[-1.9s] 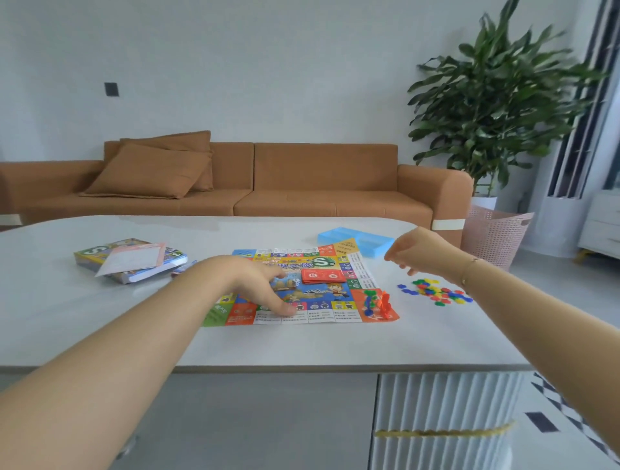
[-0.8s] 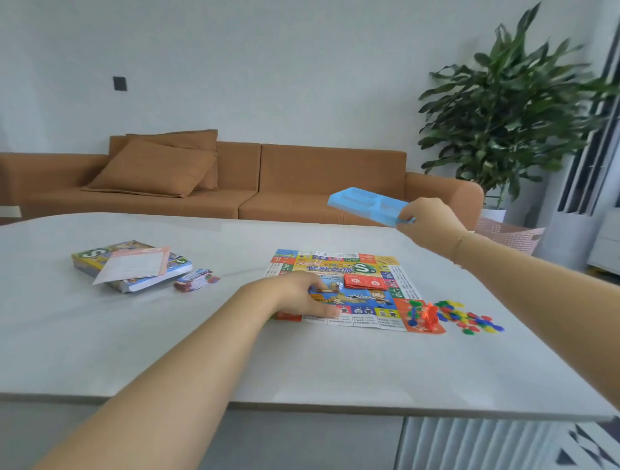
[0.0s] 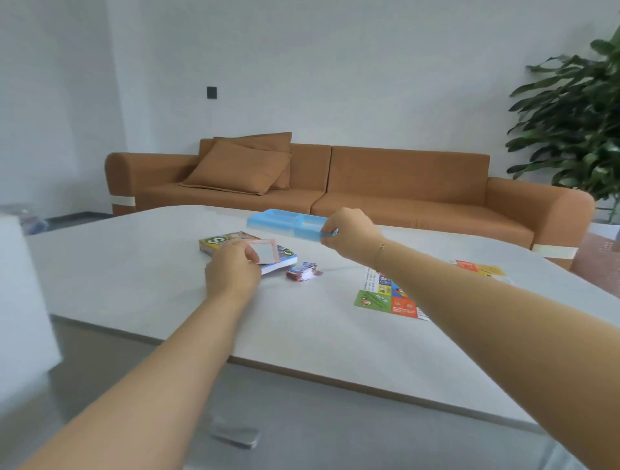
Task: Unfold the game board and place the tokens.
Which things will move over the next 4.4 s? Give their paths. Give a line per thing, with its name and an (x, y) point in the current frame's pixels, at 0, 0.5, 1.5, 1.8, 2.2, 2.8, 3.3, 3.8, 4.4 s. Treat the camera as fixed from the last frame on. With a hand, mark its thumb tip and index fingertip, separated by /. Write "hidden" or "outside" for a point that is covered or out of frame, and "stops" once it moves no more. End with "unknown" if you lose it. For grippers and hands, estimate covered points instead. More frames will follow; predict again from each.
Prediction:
translucent blue plastic tray: (289, 225) (242, 241) (382, 265) stops
small blue token: hidden hidden hidden hidden (576, 342) (525, 354) (488, 347) stops
small blue token: hidden hidden hidden hidden (616, 346) (608, 361) (563, 363) stops
small blue token: hidden hidden hidden hidden hidden hidden (588, 333) (596, 334) (512, 342)
small blue token: hidden hidden hidden hidden hidden hidden outside outside (589, 377)
left hand: (244, 264)/(256, 258) (234, 263)/(246, 252) (456, 311)/(438, 313) (458, 292)/(450, 283) (564, 332)/(585, 340) (529, 339)/(534, 358) (553, 313)/(585, 325) (551, 327)/(599, 336) (490, 308)/(524, 334)
right hand: (329, 236)/(325, 237) (295, 239)/(287, 233) outside/(607, 315) (610, 335)/(600, 333) (604, 333)/(599, 339) (588, 351)/(591, 354) outside outside outside/(601, 379)

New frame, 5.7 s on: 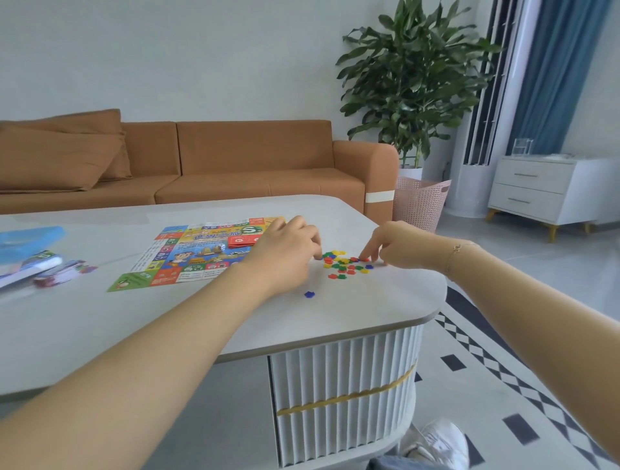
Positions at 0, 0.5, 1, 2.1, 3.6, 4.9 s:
small blue token: (309, 295) (309, 295) (309, 295) (309, 295) (281, 294) (270, 296)
small blue token: (319, 258) (316, 265) hidden (303, 277) hidden hidden
left hand: (306, 250)/(327, 250) (307, 248)/(323, 260) (309, 250)/(336, 250) (323, 268)/(309, 269) (254, 280)/(293, 289) (270, 253)/(300, 267)
right hand: (387, 247)/(357, 258) (385, 248)/(359, 261) (382, 246)/(362, 261) (380, 270)/(371, 266) (338, 259)/(330, 264) (361, 245)/(348, 250)

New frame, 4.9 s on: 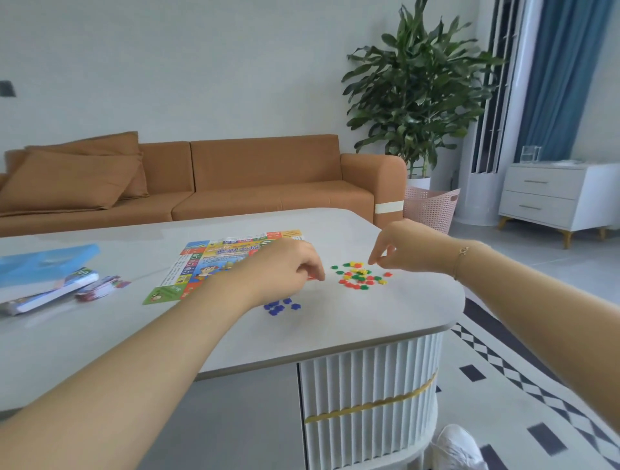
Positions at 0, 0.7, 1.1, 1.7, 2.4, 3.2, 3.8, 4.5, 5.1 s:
small red token: (387, 274) (389, 276) (354, 251) (345, 243) stops
small red token: (343, 282) (346, 289) (349, 293) (427, 298) (355, 247) (347, 248) stops
small red token: hidden hidden hidden hidden hidden (368, 284) (368, 284) (369, 291) (377, 294)
left hand: (294, 265)/(322, 279) (316, 278)/(346, 284) (323, 280)/(348, 290) (384, 286)/(425, 291) (339, 241)/(350, 247) (322, 233)/(339, 237) (336, 270)/(353, 271) (323, 272)/(351, 278) (327, 279)/(372, 289)
right hand: (379, 256)/(366, 261) (406, 254)/(382, 270) (381, 247)/(356, 250) (449, 225)/(414, 227) (410, 250)/(379, 236) (388, 256)/(371, 259) (375, 278)/(370, 276) (395, 273)/(366, 286) (411, 277)/(372, 292)

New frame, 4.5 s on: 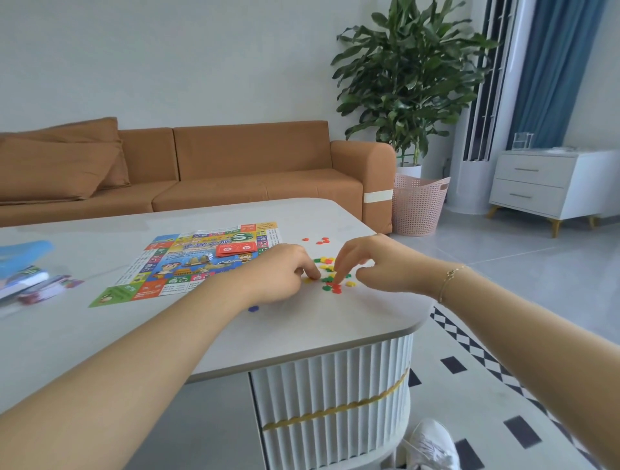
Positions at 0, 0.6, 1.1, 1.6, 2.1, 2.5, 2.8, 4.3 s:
small red token: (336, 290) (342, 294) (346, 295) (364, 263) (331, 245) (331, 245) (331, 245) hidden
left hand: (288, 269)/(319, 276) (290, 278)/(338, 288) (285, 272)/(322, 286) (286, 270)/(318, 278) (302, 266)/(326, 271) (320, 276)/(325, 276) (320, 275)/(325, 278) (310, 239)/(311, 248)
right hand: (363, 270)/(332, 285) (378, 276)/(337, 291) (382, 283)/(343, 296) (387, 263)/(364, 263) (367, 238)/(339, 238) (361, 243)/(342, 253) (344, 254)/(334, 256) (348, 234)/(339, 236)

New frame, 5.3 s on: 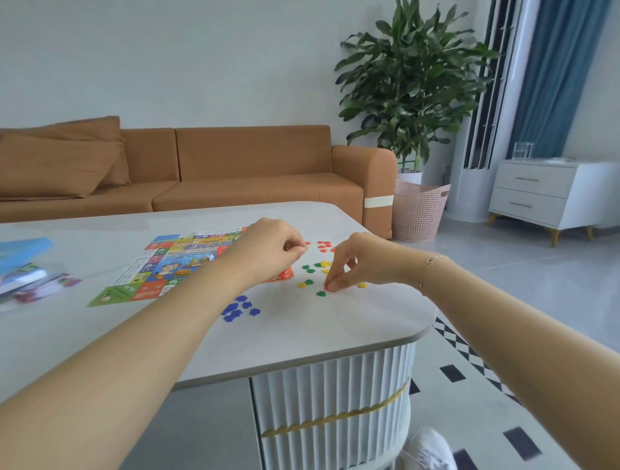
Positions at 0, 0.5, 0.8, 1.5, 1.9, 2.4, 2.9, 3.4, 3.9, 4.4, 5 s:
small red token: (329, 289) (326, 290) (339, 308) (357, 239) (334, 249) (332, 250) hidden hidden hidden hidden hidden
left hand: (300, 244)/(305, 250) (301, 252)/(310, 256) (310, 287)/(323, 292) (305, 286)/(314, 289) (309, 283)/(327, 283) (287, 269)/(314, 258) (224, 275)/(257, 278) (277, 239)/(297, 239) (325, 263)/(323, 260) (333, 253)/(327, 262) (325, 263)/(322, 266)
right hand: (325, 289)/(322, 286) (326, 286)/(320, 289) (339, 324)/(334, 313) (356, 237)/(358, 243) (327, 237)/(331, 239) (362, 265)/(346, 264) (367, 269)/(350, 261) (341, 258)/(334, 251) (332, 262)/(328, 258) (331, 262)/(332, 258) (327, 261)/(327, 257)

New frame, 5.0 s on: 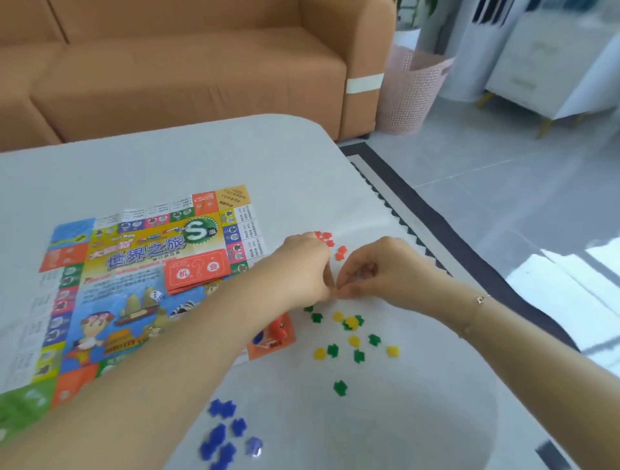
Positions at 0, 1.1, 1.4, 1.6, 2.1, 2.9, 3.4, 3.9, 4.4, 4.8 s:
small yellow token: hidden (181, 170) (145, 175) (144, 164) stops
small yellow token: hidden (229, 184) (168, 172) (161, 178) stops
small yellow token: (392, 351) (392, 351) (392, 351) (392, 351) (392, 351) (394, 349) (396, 341) (393, 382) (385, 384) (385, 384)
small yellow token: (320, 354) (320, 354) (320, 354) (320, 354) (320, 354) (320, 354) (320, 354) (312, 366) (309, 404) (309, 404)
left hand: (331, 286)/(325, 283) (179, 174)/(181, 170) (143, 178)/(146, 175) (139, 178)/(147, 170) (247, 249)/(264, 240) (337, 313)/(341, 311) (340, 311)/(340, 308) (297, 354)/(317, 357) (284, 345)/(329, 347) (297, 325)/(339, 319)
right hand: (337, 295)/(338, 290) (234, 186)/(234, 183) (175, 170)/(169, 169) (183, 172)/(170, 168) (321, 259)/(310, 256) (395, 341)/(400, 348) (409, 336)/(402, 334) (411, 397)/(389, 379) (388, 349)/(353, 338) (385, 333)/(356, 321)

